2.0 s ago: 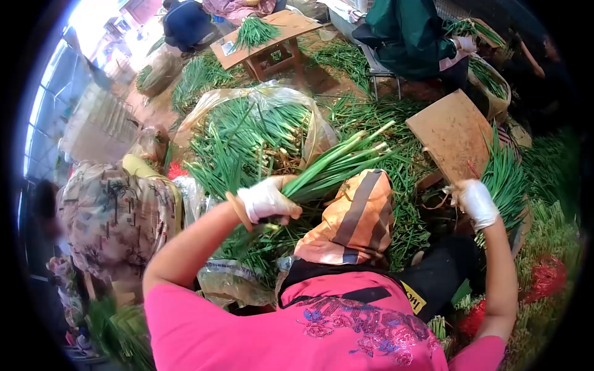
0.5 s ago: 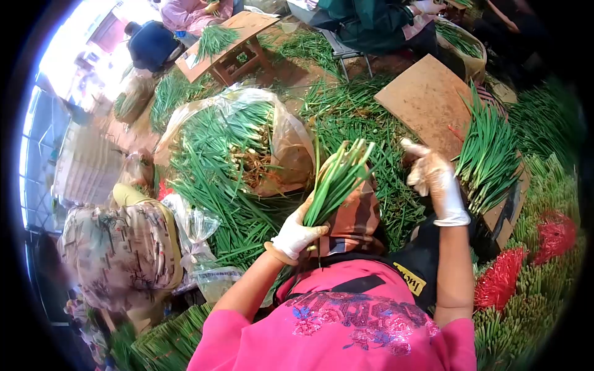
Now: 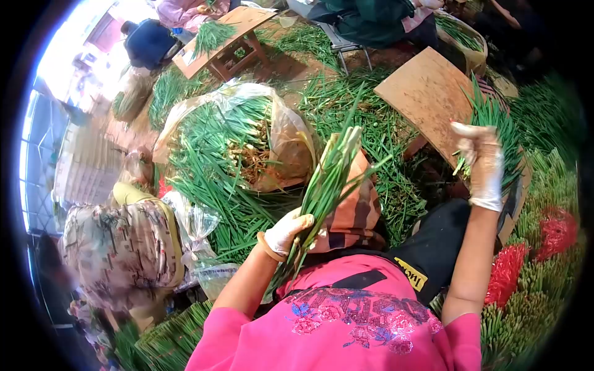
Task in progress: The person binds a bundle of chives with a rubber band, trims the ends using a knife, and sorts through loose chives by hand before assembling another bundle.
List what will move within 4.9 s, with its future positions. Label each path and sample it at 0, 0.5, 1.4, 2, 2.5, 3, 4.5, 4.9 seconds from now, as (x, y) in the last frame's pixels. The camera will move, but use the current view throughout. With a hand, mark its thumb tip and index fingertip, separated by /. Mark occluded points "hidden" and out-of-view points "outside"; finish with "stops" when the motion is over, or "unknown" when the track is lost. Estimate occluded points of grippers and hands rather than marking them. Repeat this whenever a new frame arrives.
handful of loose green chives: (325, 190) (324, 195) (301, 167) (317, 169) (331, 181) (326, 185) (330, 176) (305, 183)
small bunch of green chives: hidden (411, 164) (408, 177) (404, 189) hidden hidden (347, 213) (416, 189)
left hand: (312, 218)/(322, 218) (302, 206)/(326, 223) (312, 198)/(312, 187) (323, 205)/(318, 180) (339, 197)/(345, 177) (319, 197)/(333, 183) (343, 187)/(344, 162) (301, 154)/(315, 149)
right hand: (481, 122)/(464, 124) (468, 120)/(453, 123) (402, 133)/(400, 116) (430, 133)/(418, 145) (346, 168)/(341, 167) (392, 152)/(374, 158) (352, 191)/(352, 179) (494, 138)/(483, 136)

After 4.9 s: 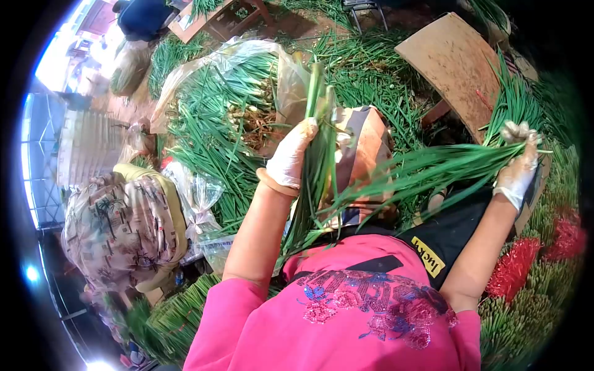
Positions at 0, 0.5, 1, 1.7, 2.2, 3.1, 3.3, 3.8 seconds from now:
handful of loose green chives: (318, 153) (366, 143) (364, 140) (353, 146) (370, 157) (335, 155) (354, 161) hidden
small bunch of green chives: (445, 167) hidden hidden (430, 185) (416, 182) (464, 175) (418, 170) (463, 122)
left hand: (313, 118)/(331, 111) (382, 160)/(379, 131) (377, 146)/(383, 133) (367, 154)/(373, 137) (374, 150)/(379, 139) (341, 123)/(344, 102) (368, 134)/(371, 125) (355, 160)/(354, 152)
right hand: (535, 126)/(523, 120) (391, 145)/(387, 138) (403, 134)/(397, 121) (412, 122)/(405, 111) (391, 140)/(391, 142) (487, 106)/(481, 95) (400, 128)/(398, 122) (503, 53)/(491, 46)

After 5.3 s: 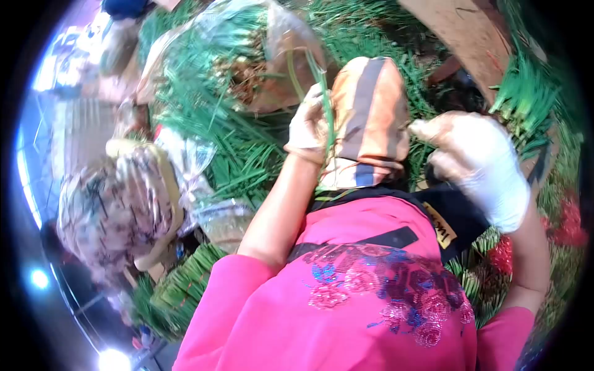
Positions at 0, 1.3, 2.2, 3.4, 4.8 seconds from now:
handful of loose green chives: (327, 121) (452, 107) hidden hidden hidden
large bundle of green chives: (525, 97) (525, 97) (533, 83) (534, 91) (524, 100)
left hand: (320, 100)/(324, 85) (447, 136)/(438, 134) (541, 125)/(543, 99) (536, 139)/(547, 132) (540, 151)/(535, 148)
right hand: (438, 158)/(422, 125) (479, 110)/(465, 75) (556, 86)/(553, 85) unknown

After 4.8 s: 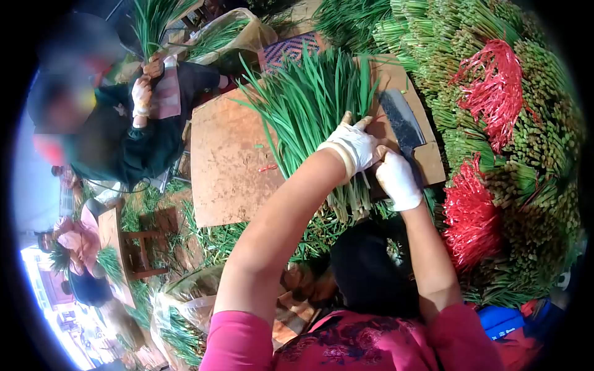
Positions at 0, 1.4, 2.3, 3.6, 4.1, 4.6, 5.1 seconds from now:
large bundle of green chives: (325, 125) (312, 127) (311, 144) (268, 162) (269, 160) stops
thin red tie band: (268, 168) (365, 147) (276, 166) (265, 178) (265, 178) (267, 175) (271, 176)
left hand: (380, 150)/(378, 145) (362, 150)/(362, 145) (265, 173)/(265, 170) (251, 182)/(254, 181) (265, 184)/(258, 181) (265, 182)/(256, 178) (265, 184)/(262, 179)
right hand: (379, 156)/(378, 153) (363, 153)/(359, 148) (363, 161)/(362, 160) (258, 180)/(262, 175) (255, 181)/(260, 176) (257, 179)/(262, 175) (259, 180)/(263, 176)

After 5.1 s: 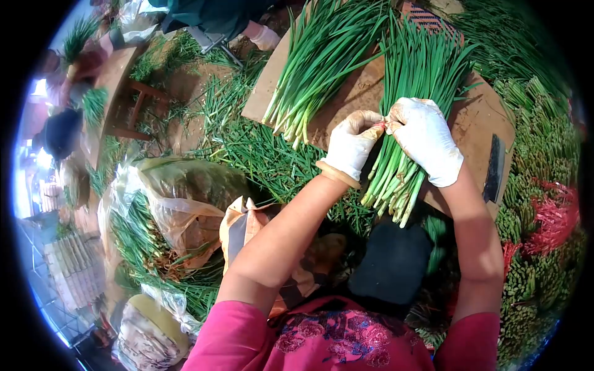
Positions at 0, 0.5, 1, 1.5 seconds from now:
large bundle of green chives: (413, 111) (414, 115) (433, 122) (456, 124)
thin red tie band: (384, 123) (381, 123) (434, 136) (437, 136)
left hand: (381, 129)/(380, 121) (377, 126)/(374, 124) (416, 128)/(416, 125) (431, 124)/(425, 120)
right hand: (392, 123)/(397, 122) (392, 124)/(394, 122) (437, 167)/(424, 149) (418, 177)/(443, 129)

